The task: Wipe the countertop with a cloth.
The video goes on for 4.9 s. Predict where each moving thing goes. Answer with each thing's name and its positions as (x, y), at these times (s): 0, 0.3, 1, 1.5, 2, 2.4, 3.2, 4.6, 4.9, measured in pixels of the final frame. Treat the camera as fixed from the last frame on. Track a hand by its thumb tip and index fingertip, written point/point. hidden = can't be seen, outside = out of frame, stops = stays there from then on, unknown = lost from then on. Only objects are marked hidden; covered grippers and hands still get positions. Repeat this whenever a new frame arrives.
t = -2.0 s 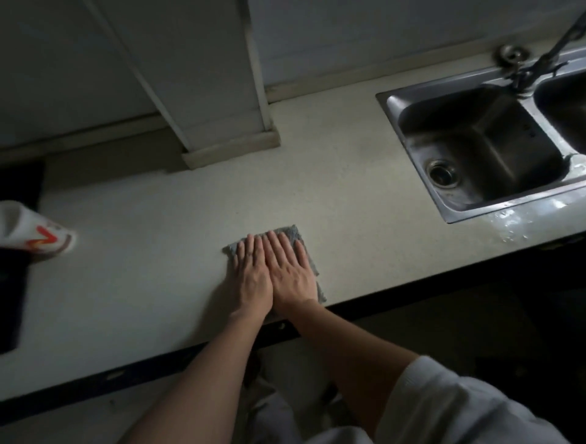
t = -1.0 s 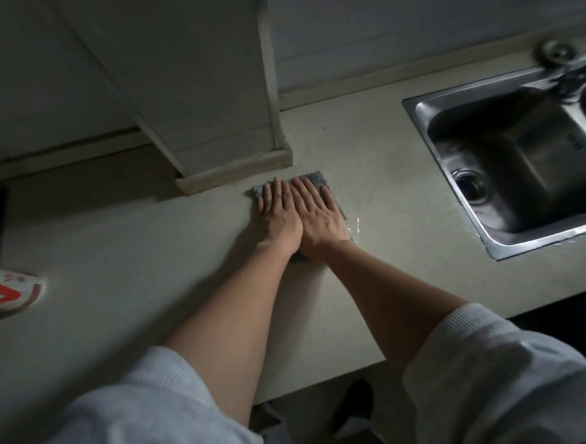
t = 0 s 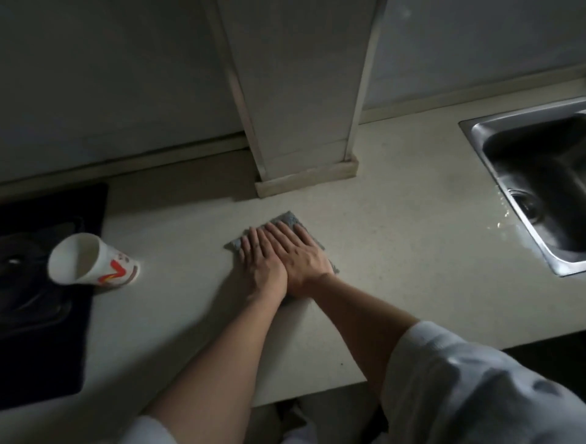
gray cleaning cloth: (282, 255) (302, 226) (398, 201) (421, 222) (377, 274) (420, 290) (500, 249) (462, 189) (470, 195)
left hand: (267, 251)/(255, 232) (285, 220)/(277, 198) (378, 192)/(369, 171) (404, 210)/(395, 189) (367, 268)/(345, 246) (415, 289)/(380, 264) (484, 240)/(469, 214) (445, 178)/(436, 156) (454, 184)/(445, 161)
right hand: (271, 268)/(264, 231) (292, 233)/(287, 201) (392, 206)/(387, 175) (409, 229)/(412, 193) (366, 283)/(364, 244) (411, 306)/(400, 263) (490, 256)/(487, 219) (451, 192)/(453, 161) (456, 198)/(462, 166)

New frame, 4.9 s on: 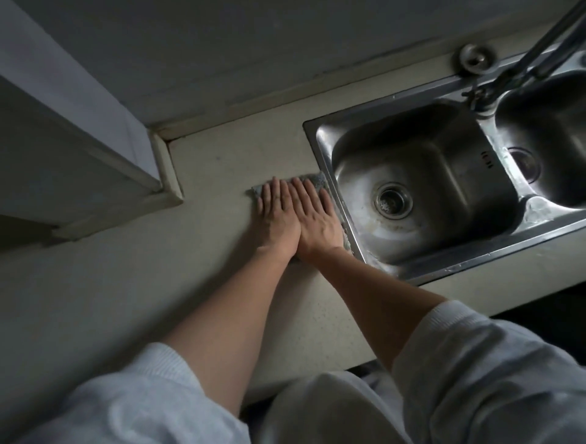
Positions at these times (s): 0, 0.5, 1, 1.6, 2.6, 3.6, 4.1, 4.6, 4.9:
gray cleaning cloth: (301, 216) (237, 218) (244, 171) (294, 173) (268, 151) (224, 263) (287, 280) (309, 248) (263, 222)
left hand: (284, 205)/(277, 178) (215, 214)/(203, 193) (227, 165)/(215, 138) (284, 163)/(279, 137) (253, 142)/(244, 118) (205, 259)/(196, 240) (265, 277)/(249, 254) (288, 240)/(276, 216) (244, 212)/(234, 188)
right hand: (285, 222)/(290, 185) (227, 229)/(215, 194) (230, 182)/(230, 142) (275, 189)/(289, 141) (252, 162)/(257, 121) (215, 273)/(207, 237) (282, 294)/(269, 258) (299, 257)/(293, 221) (250, 231)/(248, 196)

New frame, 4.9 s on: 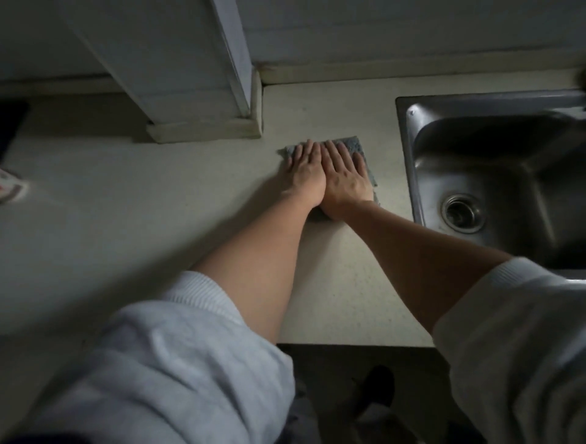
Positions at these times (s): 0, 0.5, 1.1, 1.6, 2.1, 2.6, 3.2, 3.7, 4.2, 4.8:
gray cleaning cloth: (330, 177) (220, 210) (312, 251) (380, 218) (305, 280) (213, 193) (101, 237) (202, 274) (354, 231) (344, 242)
left hand: (315, 160)/(312, 137) (208, 195)/(208, 170) (289, 239)/(278, 211) (364, 205)/(356, 175) (288, 262)/(281, 232) (195, 174)/(202, 155) (85, 224)/(83, 200) (181, 263)/(173, 232) (335, 218)/(336, 186) (329, 226)/(323, 196)
right hand: (316, 179)/(325, 145) (203, 212)/(219, 176) (298, 264)/(299, 219) (367, 225)/(377, 183) (289, 279)/(300, 239) (190, 194)/(203, 160) (75, 244)/(82, 205) (183, 287)/(184, 242) (334, 240)/(350, 196) (322, 247)/(336, 203)

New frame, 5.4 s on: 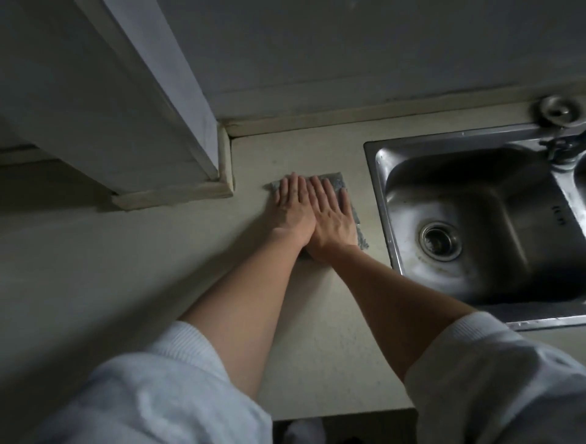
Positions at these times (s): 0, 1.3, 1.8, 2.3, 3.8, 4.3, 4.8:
gray cleaning cloth: (317, 215) (347, 174) (319, 234) (255, 336) (331, 319) (279, 291) (287, 214)
left hand: (301, 200)/(295, 173) (338, 159)/(335, 135) (305, 221)/(301, 195) (235, 322)/(224, 292) (307, 312)/(293, 279) (274, 276)/(265, 238) (271, 210)/(267, 176)
right hand: (295, 221)/(308, 180) (326, 183)/(346, 142) (303, 239)/(313, 201) (236, 352)/(241, 305) (306, 341)/(304, 287) (277, 297)/(283, 255) (280, 216)/(289, 180)

